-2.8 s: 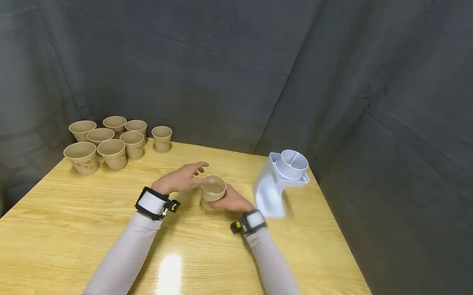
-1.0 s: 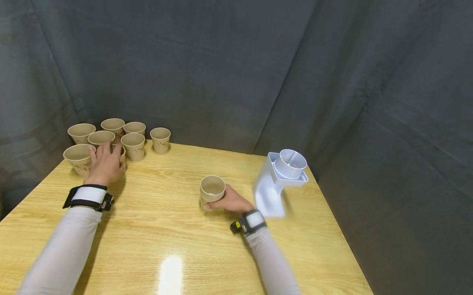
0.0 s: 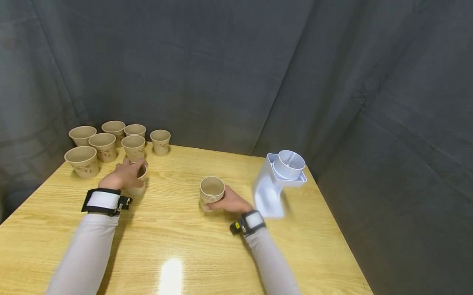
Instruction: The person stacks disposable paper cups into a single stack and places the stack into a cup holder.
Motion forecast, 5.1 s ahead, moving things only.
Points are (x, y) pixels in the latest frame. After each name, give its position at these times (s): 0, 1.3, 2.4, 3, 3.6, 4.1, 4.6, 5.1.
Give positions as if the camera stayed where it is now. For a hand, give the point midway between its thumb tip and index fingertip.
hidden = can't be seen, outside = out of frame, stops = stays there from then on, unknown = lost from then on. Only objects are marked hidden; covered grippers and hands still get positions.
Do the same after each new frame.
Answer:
brown paper cup: (138, 178) (178, 174) (208, 179) (212, 183) (213, 184) (215, 189) (215, 190) (212, 188)
left hand: (142, 177) (185, 169) (216, 176) (220, 183) (224, 183) (225, 188) (223, 191) (184, 179)

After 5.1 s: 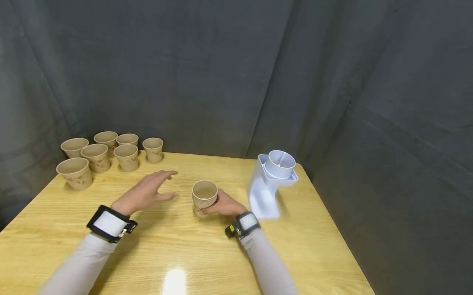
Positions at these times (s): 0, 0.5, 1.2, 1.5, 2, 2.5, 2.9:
brown paper cup: (75, 173) (75, 173) (80, 164) (82, 169) (83, 172) (95, 179) (110, 182)
left hand: (176, 184) (102, 168) (85, 163) (81, 162) (81, 166) (94, 172) (111, 174)

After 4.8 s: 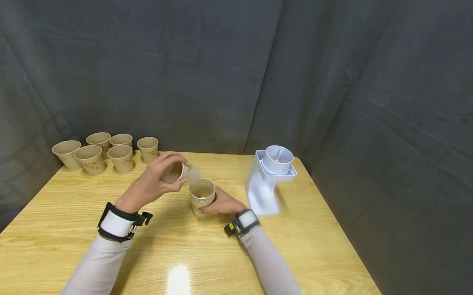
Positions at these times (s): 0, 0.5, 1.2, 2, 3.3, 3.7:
brown paper cup: (180, 173) (192, 180) (199, 185) (207, 190) (202, 189) (202, 189)
left hand: (185, 173) (197, 179) (208, 182) (218, 190) (142, 158) (128, 148)

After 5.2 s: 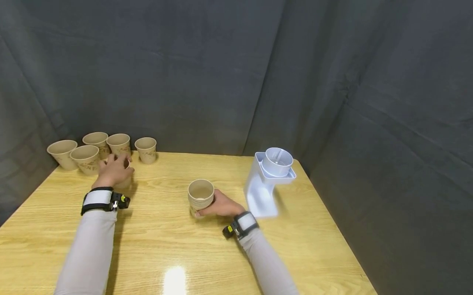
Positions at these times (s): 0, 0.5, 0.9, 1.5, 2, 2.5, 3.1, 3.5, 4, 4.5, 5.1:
brown paper cup: (123, 171) (128, 180) (138, 182) (163, 174) (180, 169) (192, 178) (199, 181) (199, 183) (203, 191) stops
left hand: (130, 166) (136, 174) (148, 177) (168, 167) (180, 163) (194, 170) (206, 176) (211, 180) (217, 192) (194, 177) (162, 153)

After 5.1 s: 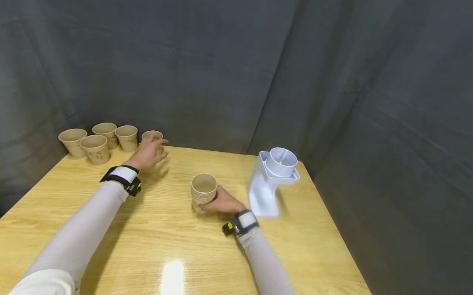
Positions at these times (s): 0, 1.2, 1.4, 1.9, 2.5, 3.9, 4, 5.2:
brown paper cup: (153, 139) (159, 142) (159, 143) (160, 156) (159, 174) (196, 169) (198, 170) (209, 187)
left hand: (167, 147) (164, 138) (163, 139) (165, 151) (166, 171) (198, 164) (199, 164) (219, 185)

